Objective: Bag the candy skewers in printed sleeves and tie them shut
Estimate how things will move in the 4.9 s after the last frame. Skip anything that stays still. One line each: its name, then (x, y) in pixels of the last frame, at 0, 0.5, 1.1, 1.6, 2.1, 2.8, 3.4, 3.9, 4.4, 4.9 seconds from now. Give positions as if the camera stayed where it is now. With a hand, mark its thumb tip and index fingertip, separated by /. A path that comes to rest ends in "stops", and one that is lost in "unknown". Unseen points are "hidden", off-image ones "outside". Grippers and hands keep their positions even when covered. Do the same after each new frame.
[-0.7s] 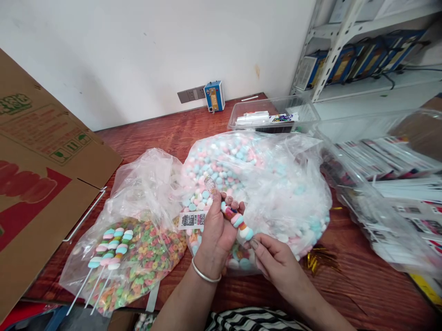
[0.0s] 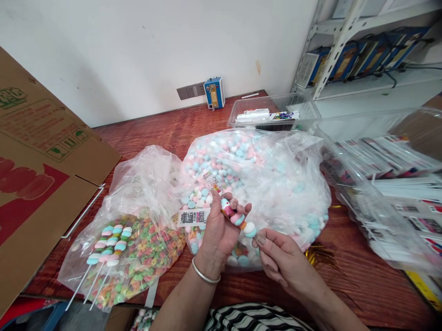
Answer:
pastel candy skewer: (242, 223) (239, 220) (245, 225) (247, 221) (247, 217) (244, 218) (248, 220) (242, 214) (247, 214) (244, 217)
clear printed sleeve: (221, 195) (220, 191) (221, 195) (224, 192) (227, 193) (224, 196) (227, 191) (223, 189) (235, 193) (227, 193)
left hand: (215, 189)/(229, 198) (215, 187)/(228, 184) (228, 190)/(238, 195) (227, 187)/(239, 194) (228, 188)/(237, 192) (226, 189)/(232, 191) (227, 190)/(239, 195) (222, 181)/(228, 179) (235, 189)/(244, 195) (231, 183)/(238, 191)
right hand: (256, 235)/(256, 250) (253, 238)/(251, 247) (256, 239)/(255, 252) (261, 236)/(256, 249) (260, 234)/(255, 234) (259, 241)/(253, 239) (262, 234)/(260, 247) (260, 234)/(252, 239) (262, 239)/(255, 239) (260, 239)/(253, 242)

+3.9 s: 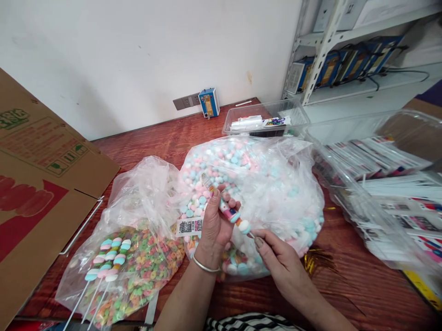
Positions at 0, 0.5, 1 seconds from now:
clear printed sleeve: (219, 198) (231, 201) (222, 202)
left hand: (217, 190)/(223, 188) (230, 198)/(239, 202) (226, 192)/(233, 199)

